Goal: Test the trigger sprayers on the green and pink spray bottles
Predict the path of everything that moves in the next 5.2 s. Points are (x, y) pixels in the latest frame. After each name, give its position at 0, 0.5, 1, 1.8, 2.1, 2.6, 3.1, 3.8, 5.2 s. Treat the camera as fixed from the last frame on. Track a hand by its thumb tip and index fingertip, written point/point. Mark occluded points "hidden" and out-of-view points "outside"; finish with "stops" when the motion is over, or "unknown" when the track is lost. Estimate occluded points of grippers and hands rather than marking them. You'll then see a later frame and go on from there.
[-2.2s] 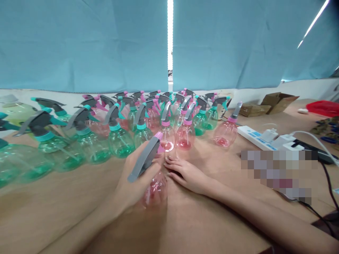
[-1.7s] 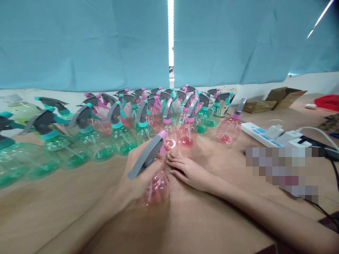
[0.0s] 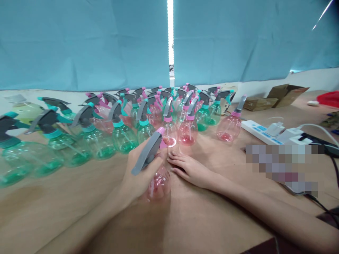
left hand: (161, 155)/(154, 159) (162, 154)/(156, 159) (160, 155)/(160, 157) (163, 153)/(163, 154) (162, 154)/(162, 154) (160, 154)/(158, 153) stops

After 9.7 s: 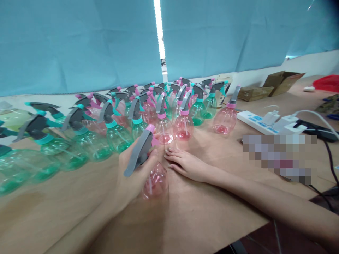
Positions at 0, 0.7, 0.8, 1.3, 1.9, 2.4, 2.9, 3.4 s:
pink spray bottle with grey trigger head: (152, 169) (152, 170) (152, 169) (152, 171) (152, 174) (153, 176) (180, 158) (212, 124)
right hand: (169, 166)/(163, 159) (169, 166)/(162, 160) (169, 166)/(163, 160) (169, 166)/(163, 159) (167, 169)/(162, 156) (142, 211)/(149, 165) (174, 178)/(176, 145) (206, 134)/(212, 118)

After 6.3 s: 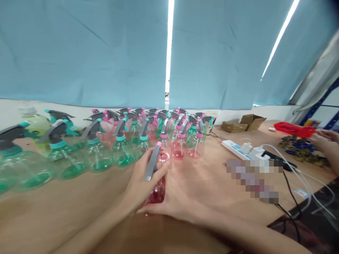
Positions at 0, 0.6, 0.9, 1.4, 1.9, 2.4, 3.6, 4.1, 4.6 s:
left hand: (167, 163)/(164, 152) (155, 164)/(158, 158) (155, 165)/(155, 166) (156, 164)/(157, 164) (158, 162)/(156, 163) (158, 164)/(159, 159) (155, 164)/(155, 166) (157, 164)/(159, 164) (155, 164)/(155, 166)
right hand: (139, 215)/(144, 168) (165, 180)/(160, 175) (165, 181)/(159, 174) stops

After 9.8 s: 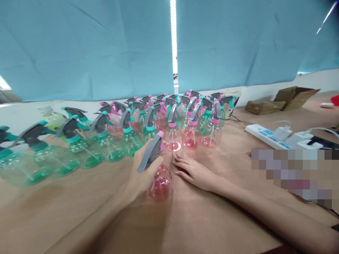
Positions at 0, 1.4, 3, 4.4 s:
pink spray bottle with grey trigger head: (158, 174) (158, 174) (185, 168) (245, 140)
left hand: (160, 156)/(162, 153) (161, 155)/(161, 155) (192, 147)/(185, 134) (233, 161)/(223, 136)
right hand: (176, 173)/(171, 164) (176, 173)/(171, 164) (174, 196)/(175, 153) (241, 152)/(237, 133)

